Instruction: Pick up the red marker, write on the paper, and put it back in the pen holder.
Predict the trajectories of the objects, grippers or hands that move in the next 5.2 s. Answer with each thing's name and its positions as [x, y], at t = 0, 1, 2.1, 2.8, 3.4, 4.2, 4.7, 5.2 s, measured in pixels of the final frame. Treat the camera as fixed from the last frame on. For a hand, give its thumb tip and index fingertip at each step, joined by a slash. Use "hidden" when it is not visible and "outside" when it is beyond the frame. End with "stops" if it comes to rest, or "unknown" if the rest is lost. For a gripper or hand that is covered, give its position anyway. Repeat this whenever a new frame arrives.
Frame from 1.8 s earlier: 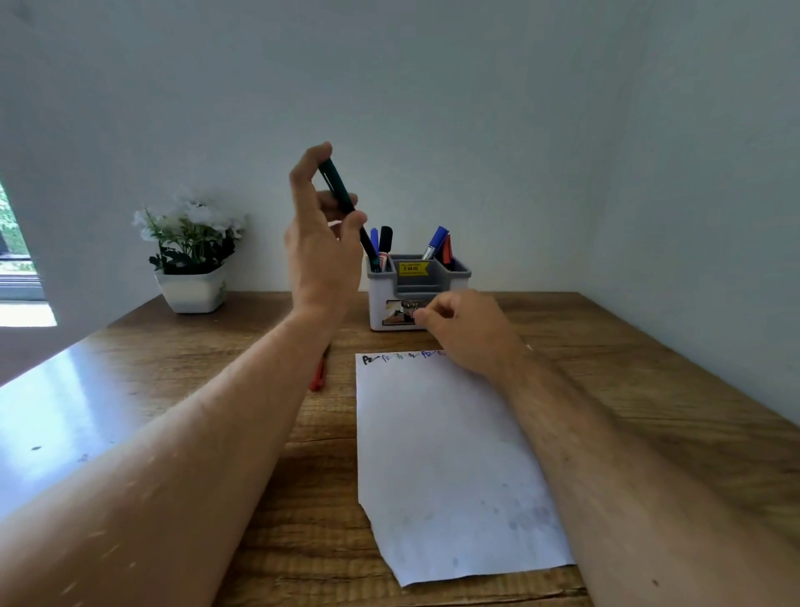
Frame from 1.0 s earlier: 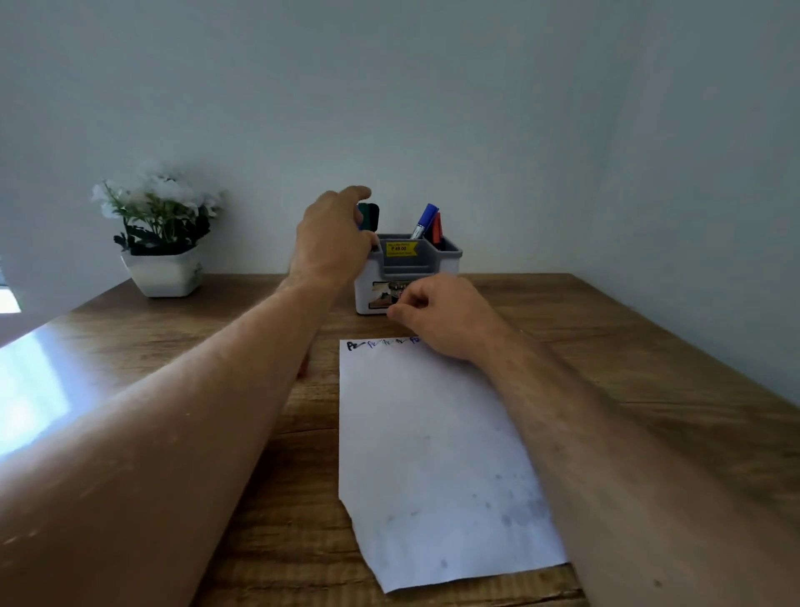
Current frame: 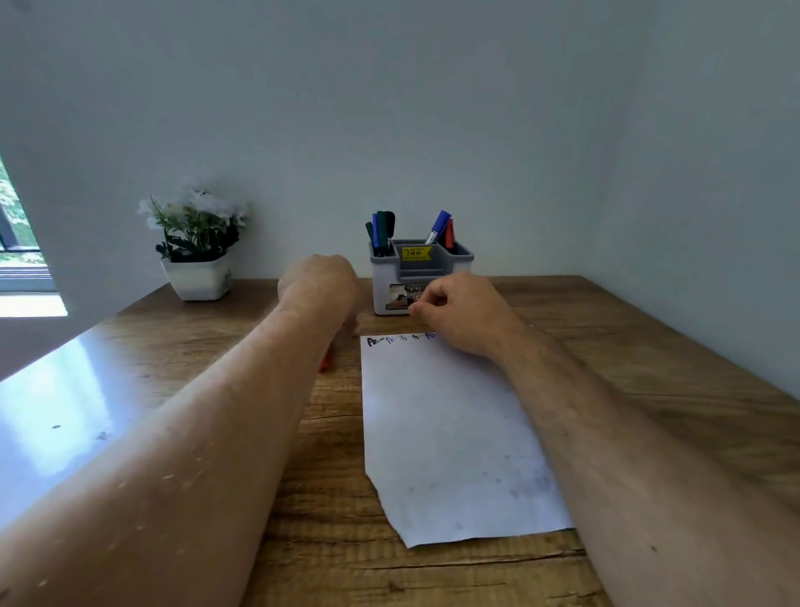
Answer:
red marker: [329, 355] [353, 328] [450, 233] [448, 251] [461, 237] [537, 255] [527, 288] [522, 289]
red marker cap: [326, 360] [355, 339] [459, 196] [427, 237] [431, 221] [438, 271] [444, 286] [449, 281]
left hand: [348, 313]/[337, 304] [358, 297]/[351, 293] [428, 225]/[432, 243] [419, 221]/[426, 218] [420, 198]/[419, 207] [428, 276]/[455, 273] [430, 289]/[455, 284] [435, 278]/[458, 280]
right hand: [408, 303]/[415, 314] [408, 302]/[416, 313] [453, 214]/[450, 212] [435, 242]/[436, 265] [453, 232]/[462, 265] [489, 251]/[483, 266] [484, 306]/[483, 314] [480, 308]/[493, 320]

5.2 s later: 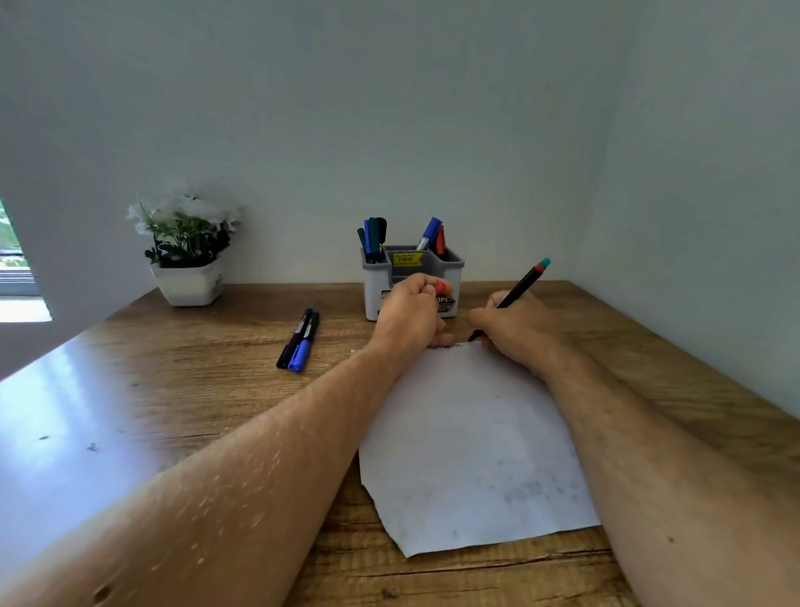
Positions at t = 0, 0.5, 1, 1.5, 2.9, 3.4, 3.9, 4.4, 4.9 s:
red marker: [511, 298] [513, 300] [512, 300] [514, 282] [439, 276] [423, 267] [362, 216] [384, 233] [389, 242]
red marker cap: [440, 288] [440, 292] [440, 294] [439, 288] [402, 258] [391, 241] [334, 182] [370, 208] [375, 224]
left hand: [426, 285]/[449, 287] [425, 290]/[448, 291] [425, 292]/[447, 292] [425, 289]/[451, 284] [386, 245]/[385, 240] [416, 248]/[390, 224] [346, 196]/[343, 183] [377, 216]/[366, 204] [375, 235]/[367, 222]
right hand: [470, 314]/[483, 326] [470, 316]/[484, 327] [472, 318]/[487, 327] [461, 276]/[459, 272] [441, 285]/[445, 279] [428, 276]/[430, 287] [417, 323]/[418, 316] [415, 324]/[416, 320] [414, 324]/[413, 320]

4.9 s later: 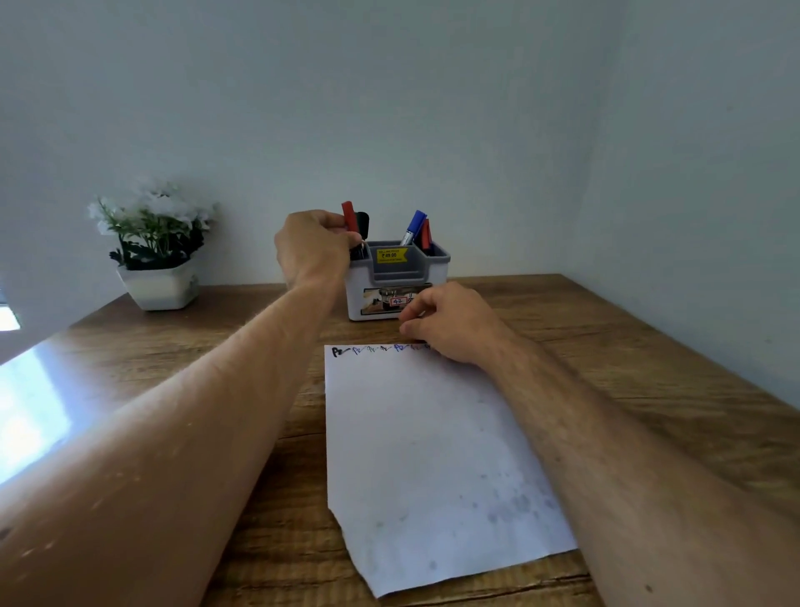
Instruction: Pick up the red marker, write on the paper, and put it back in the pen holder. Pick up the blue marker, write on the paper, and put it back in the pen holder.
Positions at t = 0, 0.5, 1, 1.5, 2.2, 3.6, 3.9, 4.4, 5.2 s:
blue marker: [273, 347] [273, 347] [273, 347] [295, 355] [323, 315] [424, 266] [435, 266] [452, 269] [476, 241]
blue marker cap: [276, 362] [276, 362] [276, 362] [296, 361] [328, 326] [410, 249] [413, 248] [401, 241] [405, 282]
left hand: [355, 230]/[346, 217] [349, 230]/[361, 222] [328, 285]/[304, 282] [316, 323]/[300, 314] [341, 275]/[330, 281] [408, 225]/[408, 225] [414, 238]/[411, 232] [391, 240]/[381, 234] [407, 274]/[418, 266]
right hand: [398, 324]/[397, 320] [399, 326]/[397, 323] [399, 329]/[398, 326] [401, 330]/[399, 326] [400, 327]/[397, 325] [418, 253]/[416, 265] [420, 252]/[441, 289] [443, 264]/[467, 292] [478, 259]/[468, 234]

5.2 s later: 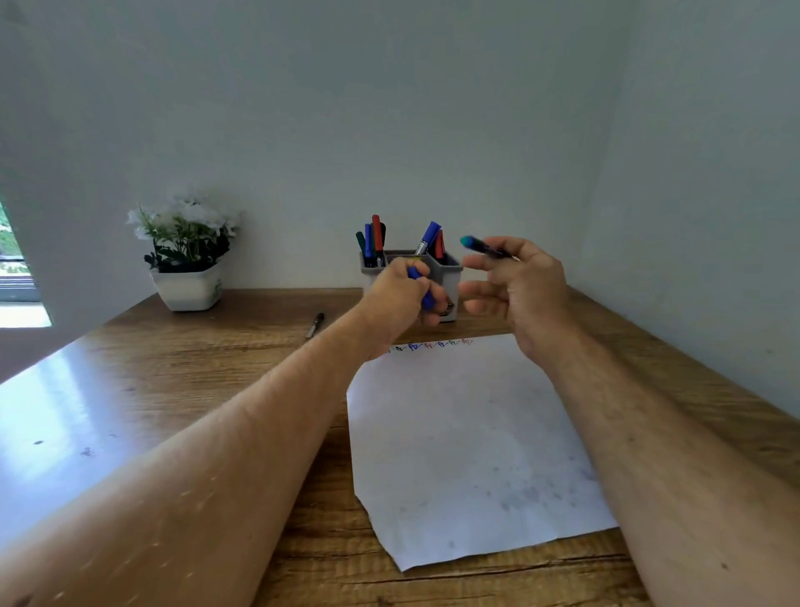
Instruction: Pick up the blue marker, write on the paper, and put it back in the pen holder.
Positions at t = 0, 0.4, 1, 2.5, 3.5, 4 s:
blue marker: [492, 252] [511, 277] [519, 302] [519, 303] [505, 285] [486, 281]
blue marker cap: [421, 288] [440, 304] [448, 316] [448, 317] [435, 309] [431, 293]
left hand: [423, 280]/[433, 273] [438, 313]/[454, 307] [468, 355]/[459, 328] [466, 356]/[459, 329] [431, 326]/[446, 325] [440, 303]/[442, 274]
right hand: [490, 268]/[481, 245] [491, 280]/[486, 300] [482, 315]/[494, 326] [483, 319]/[499, 327] [457, 289]/[462, 294] [453, 290]/[462, 278]

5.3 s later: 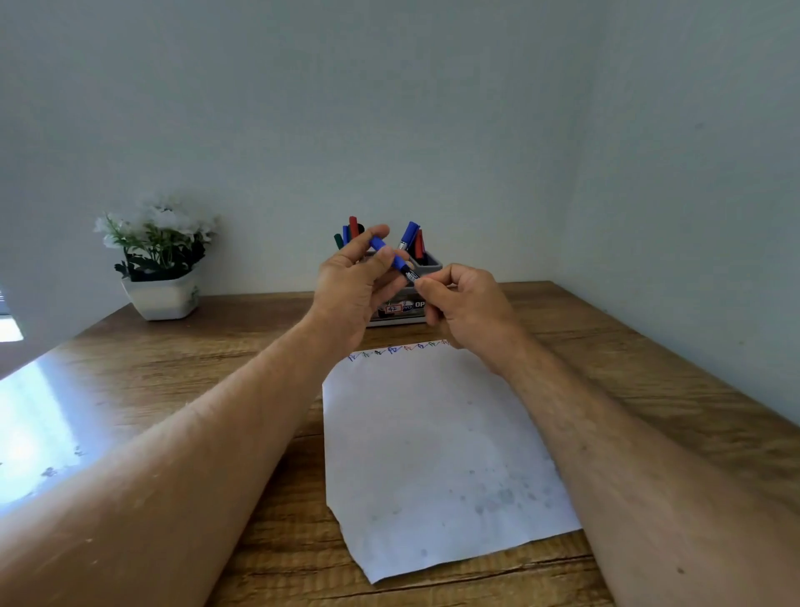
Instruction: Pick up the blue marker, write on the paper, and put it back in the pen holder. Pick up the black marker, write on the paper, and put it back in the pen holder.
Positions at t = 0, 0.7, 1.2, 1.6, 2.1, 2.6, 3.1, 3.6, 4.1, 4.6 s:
blue marker: [411, 274] [413, 210] [419, 233] [426, 243] stops
black marker: [284, 349] [284, 349] [284, 349] [284, 349] [294, 353] [304, 357] [314, 361] [384, 284] [405, 285] [421, 292]
blue marker cap: [388, 253] [401, 172] [417, 222] [426, 236] stops
black marker cap: hidden hidden hidden hidden hidden hidden [313, 363] [363, 318] [371, 278] [394, 281]
left hand: [391, 253]/[388, 231] [416, 202]/[408, 178] [439, 248]/[412, 242] [425, 244]/[405, 229] [375, 259]/[359, 252] [323, 312]/[325, 307] [321, 312]/[317, 310] [397, 272]/[405, 250] [377, 266]/[382, 266] [379, 261]/[395, 257]
right hand: [420, 274]/[420, 288] [433, 295]/[435, 264] [429, 305]/[422, 279] [428, 306]/[420, 290] [427, 307]/[419, 302] [422, 308]/[415, 308] [418, 310]/[411, 309] [415, 288]/[431, 268] [435, 299]/[432, 285] [406, 285]/[407, 292]

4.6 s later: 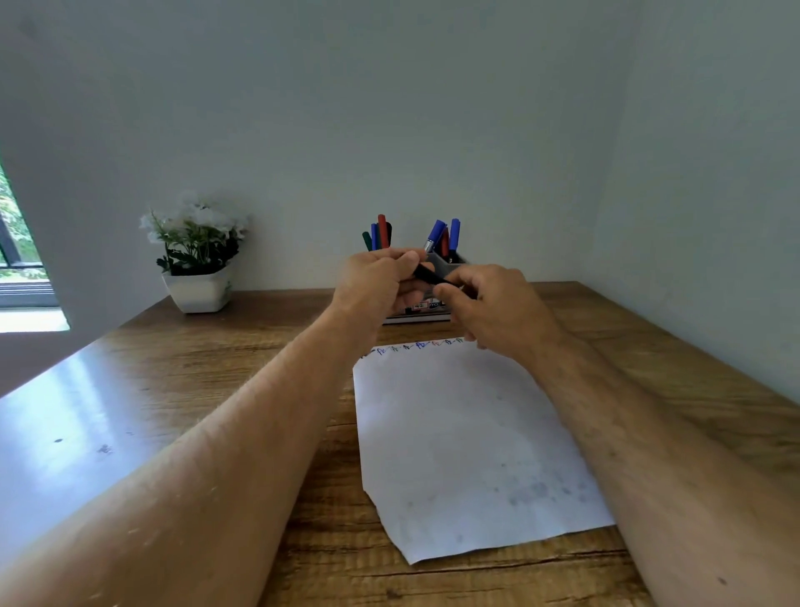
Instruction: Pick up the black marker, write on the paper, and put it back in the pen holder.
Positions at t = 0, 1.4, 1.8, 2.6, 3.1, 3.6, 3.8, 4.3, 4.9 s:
black marker: [452, 287] [485, 260] [516, 240] [541, 295] [536, 297] [536, 295] [535, 297] [537, 293] [544, 272]
black marker cap: [426, 275] [379, 235] [426, 269] [452, 285] [469, 295] [466, 294] [465, 295] [465, 295] [452, 290]
left hand: [409, 256]/[424, 253] [364, 245]/[396, 232] [417, 272]/[440, 264] [441, 291]/[458, 285] [460, 297]/[475, 292] [458, 301]/[475, 295] [457, 302]/[475, 297] [455, 304]/[475, 298] [437, 293]/[460, 288]
right hand: [436, 280]/[435, 288] [480, 255]/[457, 249] [507, 255]/[493, 238] [501, 317]/[506, 327] [498, 321]/[510, 326] [499, 318]/[511, 325] [499, 320]/[509, 328] [507, 318]/[516, 319] [488, 273]/[492, 277]

